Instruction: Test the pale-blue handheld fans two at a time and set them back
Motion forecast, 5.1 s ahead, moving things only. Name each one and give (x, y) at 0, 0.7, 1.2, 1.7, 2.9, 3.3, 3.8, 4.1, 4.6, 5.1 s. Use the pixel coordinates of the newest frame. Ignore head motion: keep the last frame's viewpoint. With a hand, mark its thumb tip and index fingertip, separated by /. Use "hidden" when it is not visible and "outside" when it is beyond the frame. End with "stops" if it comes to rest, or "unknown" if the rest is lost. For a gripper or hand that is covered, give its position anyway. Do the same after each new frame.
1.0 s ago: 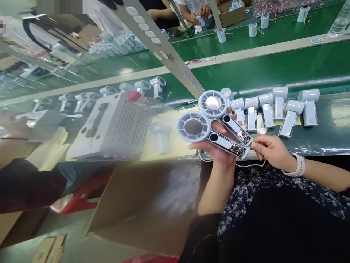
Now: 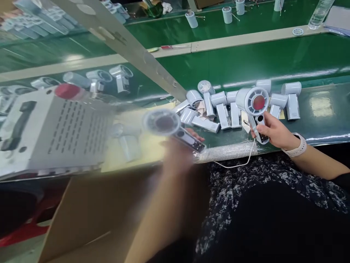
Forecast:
pale-blue handheld fan: (173, 129) (215, 123) (213, 126) (207, 129) (210, 128) (223, 129) (227, 131) (226, 137) (226, 130) (229, 128)
pale-blue handheld fan: (256, 112) (255, 114) (252, 117) (257, 118) (257, 112) (258, 119) (258, 118) (258, 124) (259, 116) (256, 115)
left hand: (170, 136)/(186, 128) (233, 145)/(226, 119) (232, 145)/(226, 125) (220, 144)/(219, 131) (228, 143)/(218, 130) (222, 136)/(225, 129) (235, 149)/(229, 132) (243, 151)/(234, 138) (229, 138)/(229, 130) (230, 137)/(230, 128)
right hand: (256, 128)/(250, 121) (255, 130)/(251, 122) (254, 134)/(248, 125) (259, 129)/(255, 129) (255, 131)/(253, 121) (265, 118)/(249, 127) (262, 119)/(250, 124) (260, 118)/(254, 126) (264, 115)/(255, 112) (260, 113)/(253, 110)

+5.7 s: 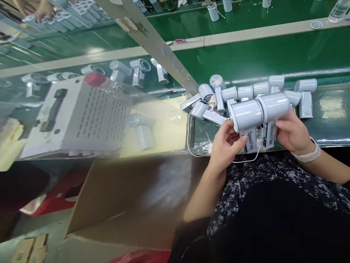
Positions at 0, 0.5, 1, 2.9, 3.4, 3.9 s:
pale-blue handheld fan: (247, 123) (233, 121) (217, 118) hidden hidden hidden
pale-blue handheld fan: (272, 115) (274, 139) (300, 99) (320, 97) (274, 102) (268, 101)
right hand: (272, 123)/(269, 105) (275, 156)/(273, 115) (282, 134)/(286, 91) (325, 96)/(318, 94) (276, 112)/(272, 95) (269, 111)/(265, 93)

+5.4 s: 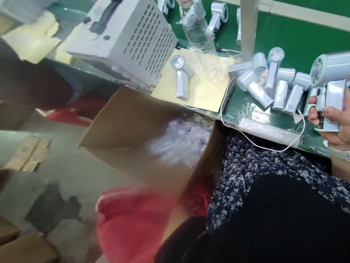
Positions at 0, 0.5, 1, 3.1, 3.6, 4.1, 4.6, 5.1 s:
pale-blue handheld fan: (332, 86) (324, 97) (327, 108) hidden hidden hidden hidden hidden
pale-blue handheld fan: hidden hidden hidden (251, 35) (246, 36) outside (268, 112) (259, 93)
pale-blue handheld fan: hidden hidden hidden (337, 114) (326, 117) (345, 114) (290, 96) (295, 82)
white charging cable: (268, 150) (268, 150) (268, 150) (268, 150) (268, 150) (268, 150) (268, 150) (274, 153)
right hand: (316, 112)/(325, 84) (313, 114)/(315, 93) (317, 124)/(318, 103) (336, 115)/(342, 111) (319, 118)/(325, 115) (333, 116)/(338, 110) (279, 109)/(273, 103) (271, 140)/(267, 143)

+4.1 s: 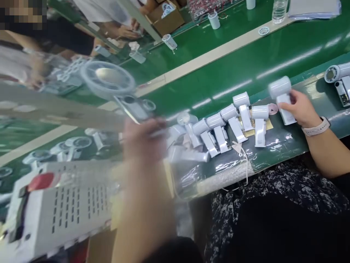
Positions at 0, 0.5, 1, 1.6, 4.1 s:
pale-blue handheld fan: (120, 95) (201, 182) (169, 191) (167, 203) (192, 212)
pale-blue handheld fan: (283, 97) (207, 154) (188, 158) (183, 164) (202, 160)
white charging cable: (246, 179) (246, 179) (248, 185) (245, 188) (241, 191)
left hand: (167, 115)/(155, 119) (194, 194)/(213, 155) (145, 216)/(198, 169) (149, 227)/(203, 174) (204, 219)/(211, 186)
right hand: (275, 106)/(278, 96) (225, 146)/(221, 140) (237, 178)/(239, 180) (229, 183)/(243, 183) (226, 176)/(205, 149)

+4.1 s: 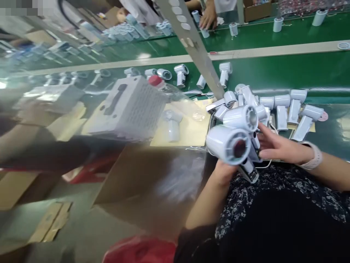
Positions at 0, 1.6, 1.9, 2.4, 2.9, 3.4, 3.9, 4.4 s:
pale-blue handheld fan: (234, 152) (238, 135) (240, 137) (242, 135) (246, 134) (257, 131) (257, 128) (255, 128)
pale-blue handheld fan: (244, 124) (272, 135) (272, 134) (273, 132) (276, 131) (281, 129) (291, 129) (290, 124)
left hand: (238, 163)/(240, 149) (254, 153)/(248, 136) (251, 148)/(248, 141) (253, 145)/(250, 137) (247, 140)/(246, 132) (255, 141)/(250, 133) (270, 138)/(263, 128) (258, 136)/(256, 125)
right hand: (256, 147)/(244, 120) (274, 156)/(268, 148) (273, 148)/(268, 146) (271, 145)/(269, 142) (285, 128)/(266, 137) (287, 124)/(274, 128) (291, 126)/(282, 130) (297, 122)/(287, 119)

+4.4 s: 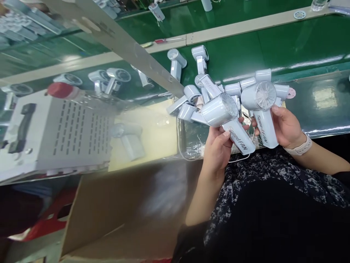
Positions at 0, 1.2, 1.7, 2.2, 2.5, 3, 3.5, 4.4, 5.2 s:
pale-blue handheld fan: (227, 121) (234, 144) (215, 145) (191, 146) (214, 149) (226, 147) (234, 144) stops
pale-blue handheld fan: (262, 110) (265, 131) (277, 140) (292, 120) (297, 114) (282, 128) (313, 109) (287, 132) (286, 123)
left hand: (231, 129)/(228, 118) (241, 145)/(231, 129) unknown
right hand: (267, 106)/(259, 105) (255, 141)/(253, 118) (280, 142)/(273, 126) unknown

